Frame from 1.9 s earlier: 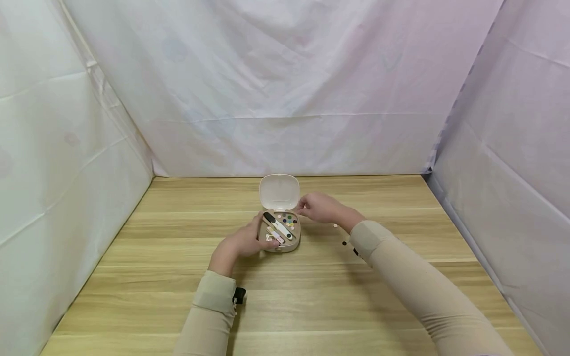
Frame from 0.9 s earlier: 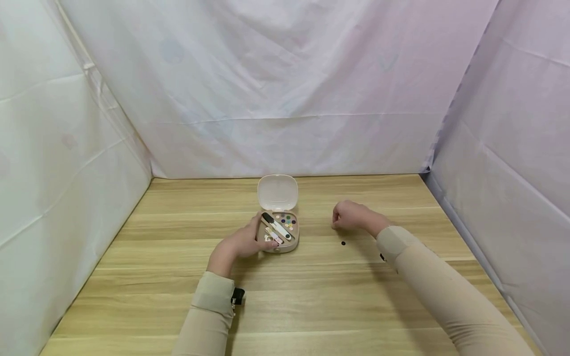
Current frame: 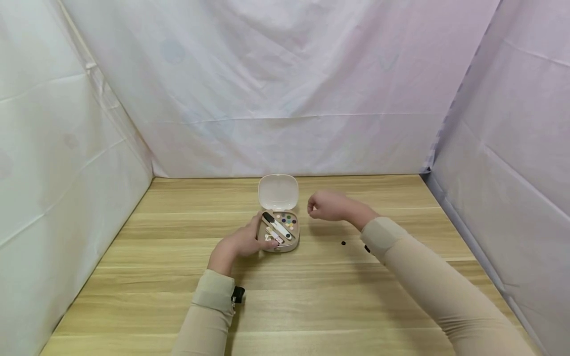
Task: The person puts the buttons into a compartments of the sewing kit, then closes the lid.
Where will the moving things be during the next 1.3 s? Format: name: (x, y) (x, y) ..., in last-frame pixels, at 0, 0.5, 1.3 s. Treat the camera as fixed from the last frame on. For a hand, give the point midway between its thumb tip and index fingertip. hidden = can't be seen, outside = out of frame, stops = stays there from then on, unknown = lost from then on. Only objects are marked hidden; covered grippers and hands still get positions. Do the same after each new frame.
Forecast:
white button: (310, 214) (294, 223) (294, 226)
right hand: (313, 216) (297, 226) (316, 223)

